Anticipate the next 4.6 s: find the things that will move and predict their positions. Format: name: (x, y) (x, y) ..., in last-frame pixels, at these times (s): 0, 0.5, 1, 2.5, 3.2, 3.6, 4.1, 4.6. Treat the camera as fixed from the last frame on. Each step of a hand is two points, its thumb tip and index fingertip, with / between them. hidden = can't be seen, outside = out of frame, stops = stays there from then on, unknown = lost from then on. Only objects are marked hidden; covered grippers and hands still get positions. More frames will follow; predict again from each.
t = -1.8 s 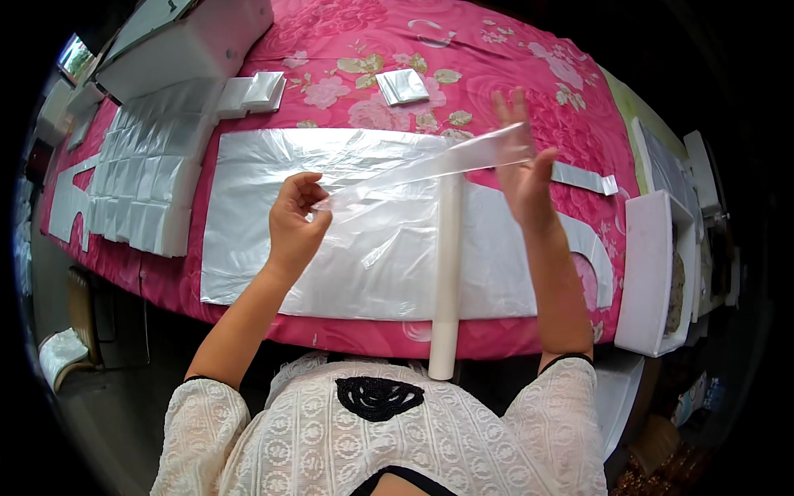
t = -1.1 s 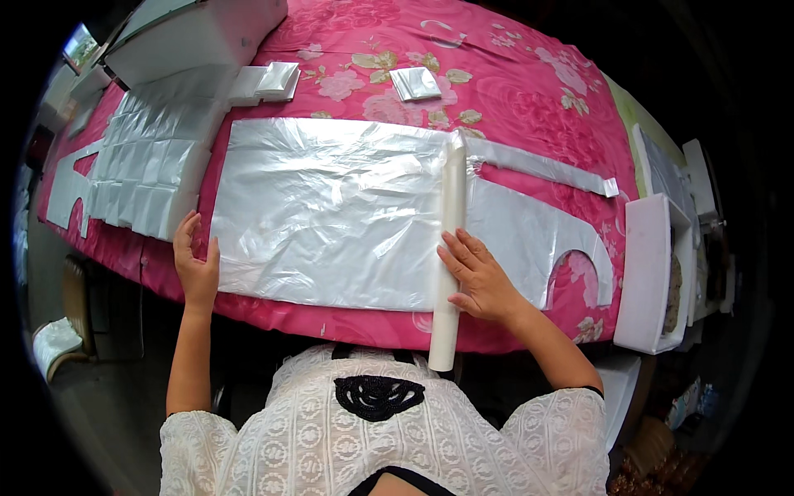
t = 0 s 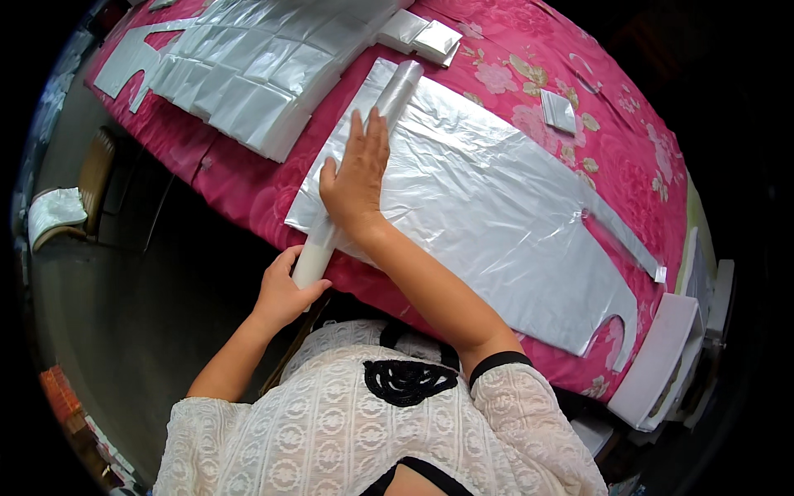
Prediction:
white plastic pipe: (355, 170) (447, 164) (455, 217) (472, 253) (480, 239) (584, 220) (497, 178) (501, 155)
thin clear plastic apron: (360, 159) (451, 142) (466, 192) (489, 231) (500, 220) (496, 229) (479, 239) (482, 244)
left hand: (329, 283)/(313, 254) (391, 304)/(393, 272) (410, 280)/(402, 268) (429, 255)/(460, 221) (452, 336)/(476, 284) (451, 334)/(477, 284) (454, 347)/(474, 298) (436, 333)/(450, 319)
right hand: (331, 159)/(358, 115) (423, 143)/(429, 120) (438, 197)/(442, 187) (545, 177)/(544, 183) (496, 260)/(501, 233) (590, 254)/(601, 240) (515, 192)/(519, 169) (493, 282)/(481, 259)

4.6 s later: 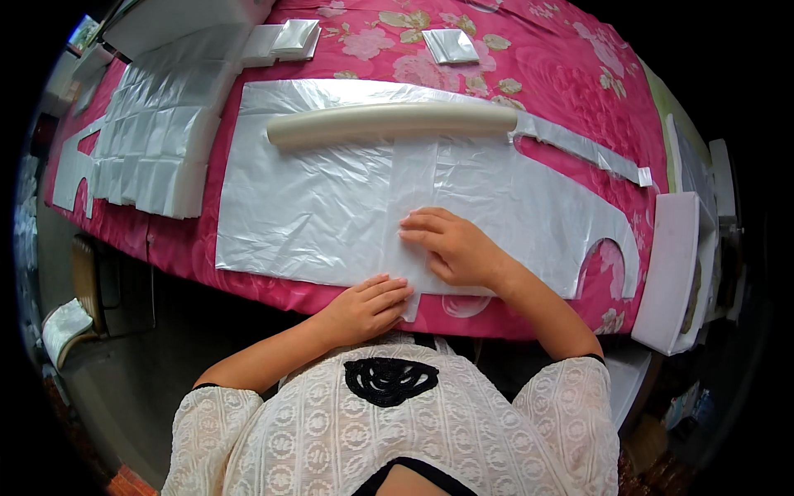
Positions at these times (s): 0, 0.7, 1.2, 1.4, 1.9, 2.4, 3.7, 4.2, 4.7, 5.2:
thin clear plastic apron: (407, 217) (409, 221) (416, 187) (415, 184) (417, 182) (413, 213) (411, 193) (312, 298) (455, 39) (466, 39)
left hand: (396, 322)/(403, 305) (384, 258)/(405, 234) (407, 229)/(400, 178) (413, 254)/(410, 199) (398, 224)/(408, 187) (393, 258)/(408, 219) (381, 249)/(385, 213) (326, 307)/(332, 310) (325, 278)/(320, 242) (347, 268)/(347, 231)
right hand: (432, 253)/(407, 235) (425, 250)/(411, 235) (429, 203)/(430, 219) (424, 207)/(429, 216) (435, 211)/(417, 181) (433, 235)/(424, 224) (415, 197)/(422, 161) (299, 323)/(289, 283) (465, 52)/(469, 51) (452, 144)/(453, 111)

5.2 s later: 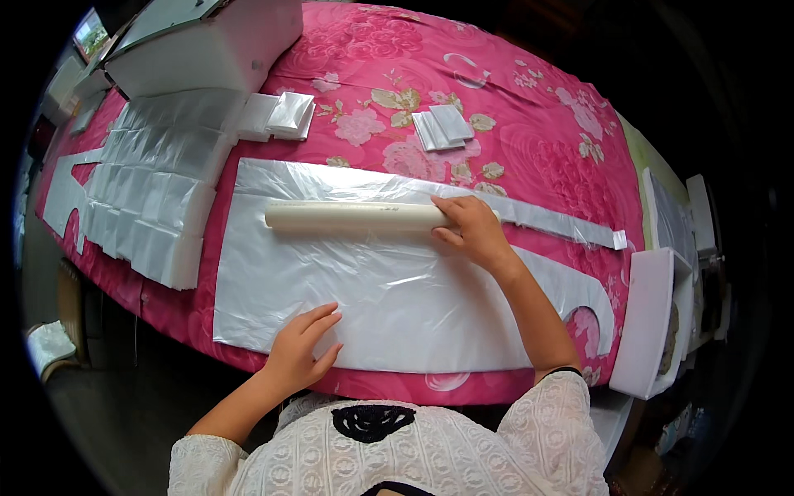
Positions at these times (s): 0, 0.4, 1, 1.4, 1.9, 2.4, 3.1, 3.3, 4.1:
white plastic pipe: (382, 217) (421, 281) (461, 299) (476, 310) (461, 297) stops
thin clear plastic apron: (385, 273) (385, 273) (476, 283) (440, 291) (362, 265) (389, 284) (392, 270) (392, 275) (367, 286)
left hand: (337, 348)/(338, 316) (431, 332)/(428, 273) (462, 347)/(474, 302) (401, 292)/(400, 295) (261, 251)/(264, 251) (443, 316)/(459, 279) (447, 321)/(457, 278) (448, 321)/(456, 279) (322, 353)/(325, 316)
right hand: (435, 231)/(437, 197) (447, 331)/(451, 297) (594, 297)/(596, 296) (421, 390)/(431, 372) (440, 396)/(453, 393) (443, 402)/(455, 399) (527, 197)/(519, 184) (439, 181)/(442, 155) (454, 340)/(450, 301)

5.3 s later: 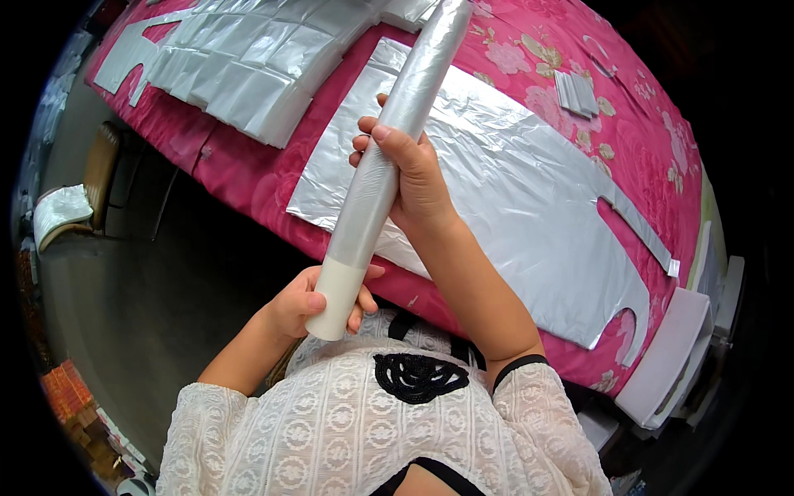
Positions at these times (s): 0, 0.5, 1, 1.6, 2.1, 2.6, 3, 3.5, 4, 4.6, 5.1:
white plastic pipe: (382, 161) (466, 187) (421, 246) (408, 253) (457, 276) (491, 227) (522, 224) (505, 245) (525, 130) stops
thin clear plastic apron: (393, 134) (493, 171) (456, 222) (488, 219) (514, 204) (523, 208) (504, 220) (496, 215) (488, 225) (499, 232) (505, 202)
left hand: (321, 298)/(371, 280) (423, 299)/(426, 278) (375, 314)/(372, 306) (350, 324)/(354, 304) (363, 280)/(383, 244) (451, 319)/(482, 265) (454, 329)/(482, 276) (459, 333)/(482, 285) (444, 323)/(469, 292) (446, 297)/(490, 253) (496, 216)/(498, 178)
right hand: (382, 126)/(381, 103) (458, 191)/(462, 166) (552, 156)/(546, 151) (563, 166)/(560, 171) (588, 167)/(585, 168) (580, 151)/(580, 151) (537, 255)/(548, 225) (529, 266)/(526, 237) (539, 174)/(537, 148) (495, 264)/(493, 246) (513, 224)/(506, 231)

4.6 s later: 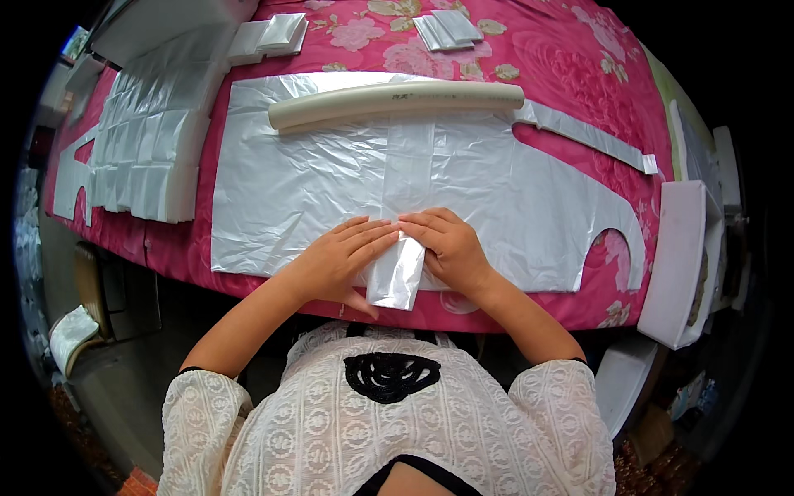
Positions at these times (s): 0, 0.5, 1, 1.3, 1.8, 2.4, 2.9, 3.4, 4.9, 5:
thin clear plastic apron: (406, 211) (408, 176) (412, 172) (414, 168) (406, 218) (412, 204) (415, 186) (425, 189) (458, 27) (460, 28)
left hand: (380, 295)/(398, 238) (387, 198)/(377, 159) (406, 231)/(404, 177) (395, 209)/(407, 174) (382, 268)/(402, 236) (382, 237)/(394, 207) (404, 202)/(393, 145) (436, 227)/(406, 153) (317, 289)/(316, 262) (318, 288)/(318, 261)
right hand: (417, 244)/(404, 227) (424, 194)/(423, 203) (429, 200)/(425, 163) (439, 195)/(416, 167) (434, 243)/(419, 230) (431, 225)/(427, 217) (421, 187)/(432, 209) (447, 215)/(458, 208) (460, 53)/(468, 38) (458, 69)/(463, 47)

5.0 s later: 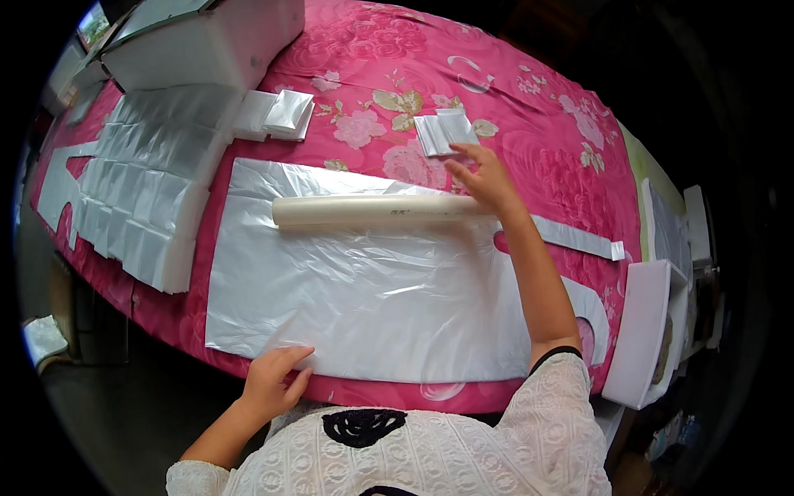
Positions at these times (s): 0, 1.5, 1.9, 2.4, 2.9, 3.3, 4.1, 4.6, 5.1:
white plastic pipe: (390, 211) (390, 211) (455, 314) (470, 312) (472, 316) (467, 319) (473, 326) (473, 326) (416, 316)
thin clear plastic apron: (385, 275) (480, 304) (368, 281) (356, 269) (383, 283) (383, 282) (401, 284) (387, 283) (342, 288)
left hand: (309, 373)/(311, 350) (476, 358)/(475, 324) (314, 283)/(313, 286) (257, 262)/(257, 258) (443, 328)/(459, 288) (441, 331)/(453, 287) (439, 347)/(449, 292) (373, 382)/(382, 344) (291, 383)/(285, 349)
right hand: (450, 172)/(456, 148) (505, 343)/(515, 334) (428, 404)/(455, 394) (445, 404)/(457, 399) (441, 412)/(456, 409) (477, 251)/(468, 263) (469, 223)/(468, 184) (353, 372)/(340, 333) (368, 390)/(350, 352)

